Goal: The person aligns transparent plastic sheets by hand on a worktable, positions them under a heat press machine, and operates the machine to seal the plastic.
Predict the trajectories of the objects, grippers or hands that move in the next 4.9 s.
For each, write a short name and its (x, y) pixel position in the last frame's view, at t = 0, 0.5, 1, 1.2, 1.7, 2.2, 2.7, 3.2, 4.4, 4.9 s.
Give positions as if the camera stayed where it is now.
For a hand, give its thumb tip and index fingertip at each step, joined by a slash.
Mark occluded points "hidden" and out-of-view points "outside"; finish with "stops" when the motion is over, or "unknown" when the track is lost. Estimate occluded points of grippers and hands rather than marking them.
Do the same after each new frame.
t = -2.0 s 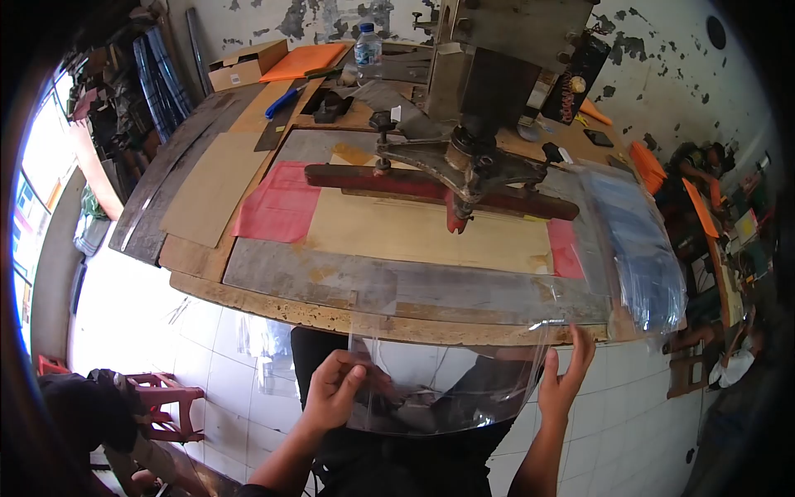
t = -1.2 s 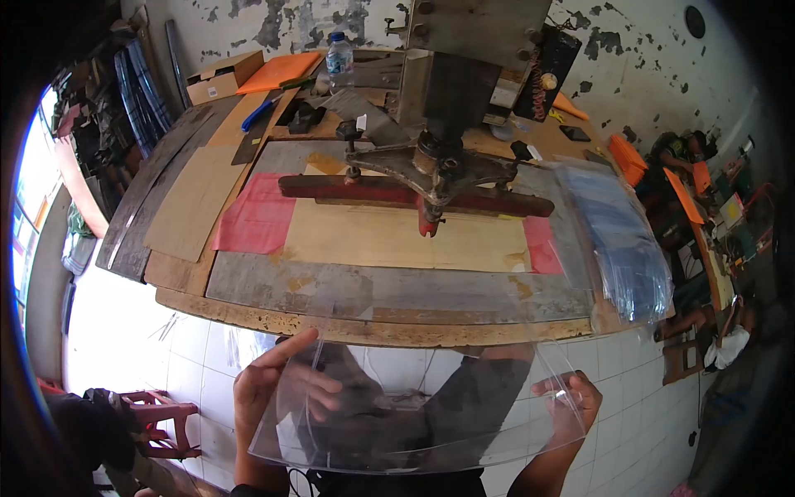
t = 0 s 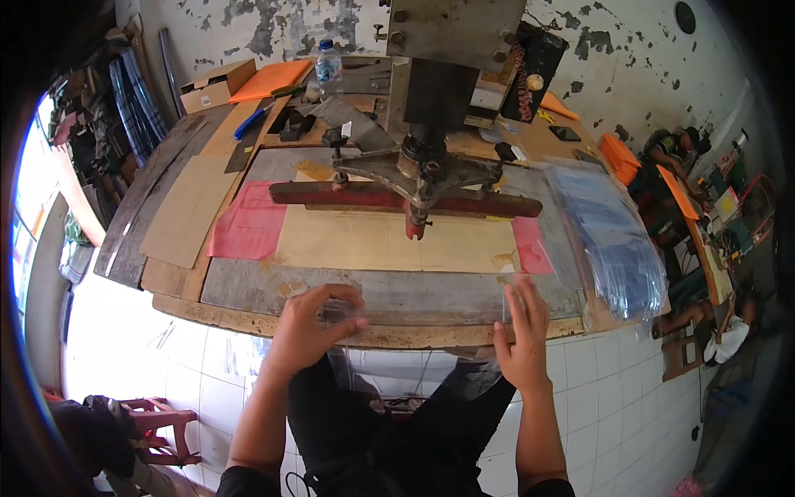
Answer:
clear plastic sheet: (422, 338) (416, 331) (425, 334) (427, 334) (426, 329) (433, 333) (427, 330) (407, 332) (400, 327) (399, 328)
left hand: (358, 320)/(346, 279) (353, 298)/(348, 266) (403, 346)/(398, 305) (404, 346)/(399, 304) (407, 350)/(403, 306) (409, 352)/(402, 307) (357, 310)/(337, 267) (329, 278)/(323, 259) (344, 303)/(330, 260) (343, 301)/(330, 258)
right hand: (505, 321)/(513, 287) (494, 319)/(498, 289) (499, 316)/(499, 290) (498, 318)/(499, 290) (473, 327)/(484, 293) (501, 314)/(520, 281) (516, 300)/(516, 296) (489, 293)/(489, 277) (494, 285)/(498, 282) (496, 282)/(500, 279)

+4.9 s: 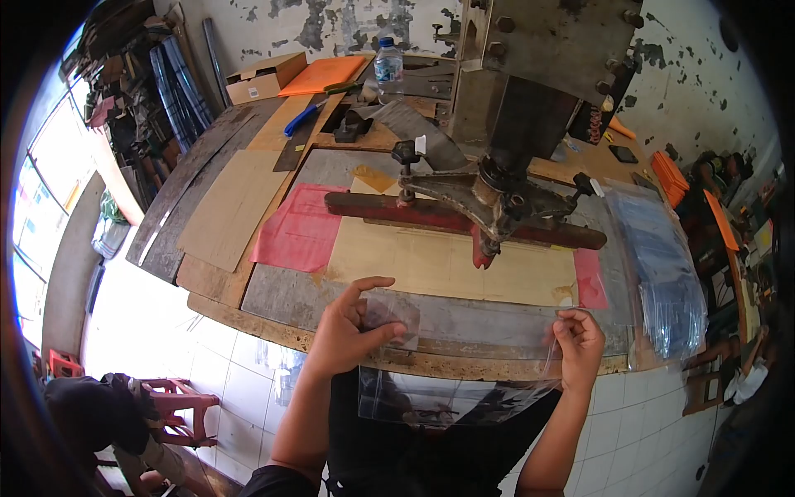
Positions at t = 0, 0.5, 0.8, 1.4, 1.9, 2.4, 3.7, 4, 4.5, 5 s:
clear plastic sheet: (456, 362) (448, 360) (457, 365) (456, 362) (457, 361) (458, 360) (460, 362) (442, 364) (205, 404) (271, 390)
left hand: (402, 331)/(391, 283) (396, 316)/(378, 273) (385, 309)/(367, 268) (388, 308)/(369, 267) (389, 311)/(370, 270) (392, 311)/(371, 270) (382, 304)/(358, 267) (345, 327)/(318, 288) (136, 405)/(132, 401) (227, 373)/(230, 372)
right hand: (557, 320)/(560, 316) (553, 332)/(563, 312) (544, 341)/(555, 311) (551, 334)/(555, 322) (562, 326)/(559, 332) (558, 328)/(555, 339) (573, 332)/(569, 352) (572, 338)/(564, 356) (584, 328)/(570, 349) (574, 324)/(565, 344)

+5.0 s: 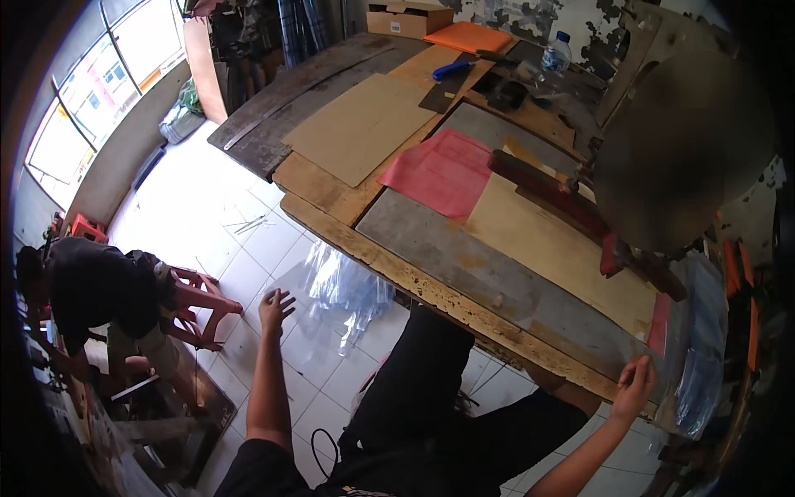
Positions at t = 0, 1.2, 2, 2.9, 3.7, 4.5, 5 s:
clear plastic sheet: (317, 321) (345, 295) hidden hidden hidden hidden hidden
left hand: (277, 289)/(279, 289) (331, 310)/(331, 310) (470, 237)/(461, 207) (471, 245)/(471, 201) (493, 264)/(501, 252) (517, 264)/(519, 259) (514, 266)/(521, 257)
right hand: (648, 356)/(632, 372) (634, 354)/(624, 365) (630, 355)/(622, 364) (631, 349)/(627, 352) stops

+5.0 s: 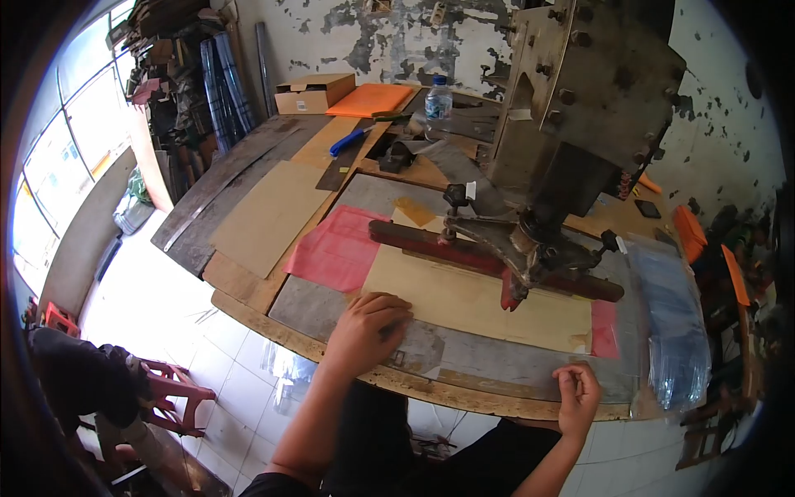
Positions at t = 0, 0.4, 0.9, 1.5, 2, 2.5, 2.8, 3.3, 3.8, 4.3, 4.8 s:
clear plastic sheet: hidden hidden hidden hidden (675, 328) (706, 356) (742, 376) hidden outside (478, 489) (453, 491)
left hand: (403, 325)/(408, 315) (399, 326)/(404, 317) (399, 329)/(405, 318) (404, 329)/(405, 322) (403, 328)/(403, 320) (401, 330)/(403, 321) (399, 330)/(402, 320) outside (566, 477)/(588, 447) outside outside
right hand: (563, 373)/(561, 376) (561, 373)/(559, 376) (559, 373)/(559, 375) (651, 368)/(672, 356) (678, 375)/(683, 374) unknown

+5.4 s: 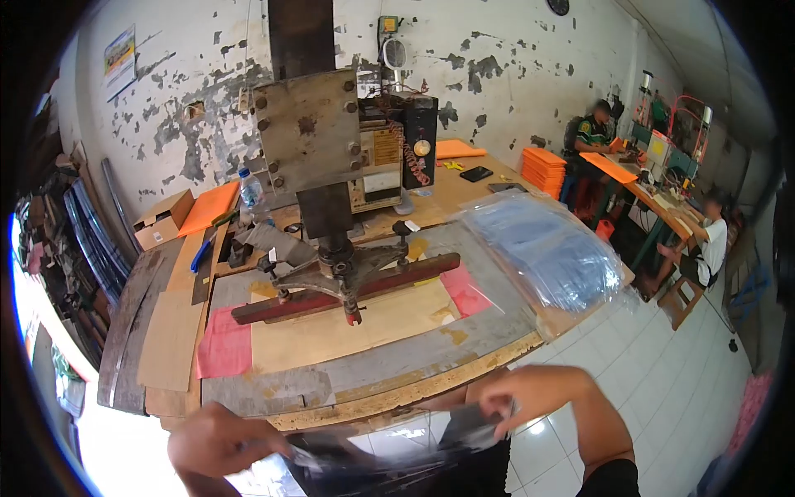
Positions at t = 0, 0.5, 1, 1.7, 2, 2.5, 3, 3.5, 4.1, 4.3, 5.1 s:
clear plastic sheet: (391, 454) (370, 361) (384, 388) (402, 396) (442, 434) (484, 433) (402, 429) (398, 419) (409, 429) (411, 448) (400, 443)
left hand: (275, 454)/(283, 447) (247, 350)/(246, 346) (273, 386)/(271, 376) (302, 411)/(291, 409) (328, 475)/(367, 495) (395, 483)/outside (312, 462)/(282, 470) (290, 430)/(288, 438) (271, 431)/(291, 451) (288, 439)/(310, 456) (361, 453)/(377, 442)
right hand: (496, 434)/(505, 415) (511, 291)/(515, 277) (516, 328)/(524, 317) (541, 316)/(557, 308) (570, 319)/(579, 319) (606, 298)/(607, 299) (568, 324)/(564, 326) (563, 307)/(559, 300) (582, 342)/(589, 347) (567, 402)/(571, 388) (466, 408)/(464, 408)

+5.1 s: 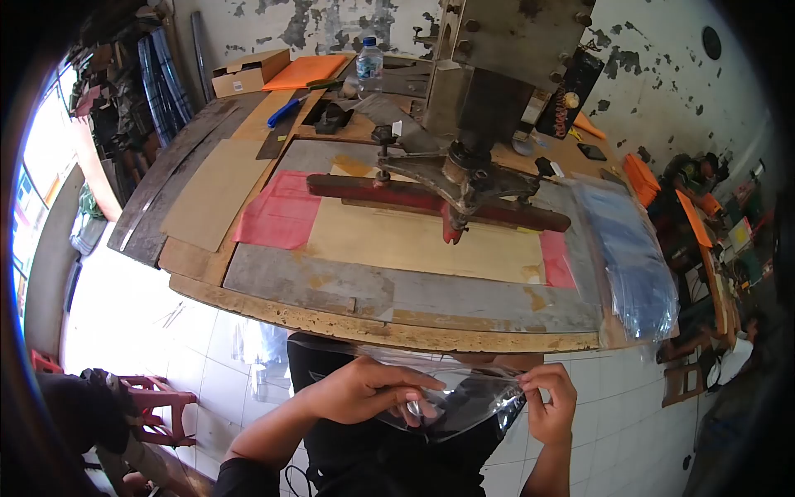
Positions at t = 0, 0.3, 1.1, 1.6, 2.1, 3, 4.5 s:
clear plastic sheet: (453, 398) (468, 397) (451, 409) (447, 388) (439, 371) (442, 340) (430, 342)
left hand: (414, 399)/(437, 392) (444, 399)/(459, 381) (447, 397)/(446, 384) (390, 385)/(383, 366) (351, 316)/(341, 307) (353, 281)/(351, 277) (339, 286)/(337, 256)
right hand: (525, 384)/(526, 384) (481, 439)/(506, 377) (458, 391)/(459, 365) (502, 363)/(502, 355) (550, 312)/(545, 314) (528, 287)/(530, 283) (528, 308)/(522, 299)

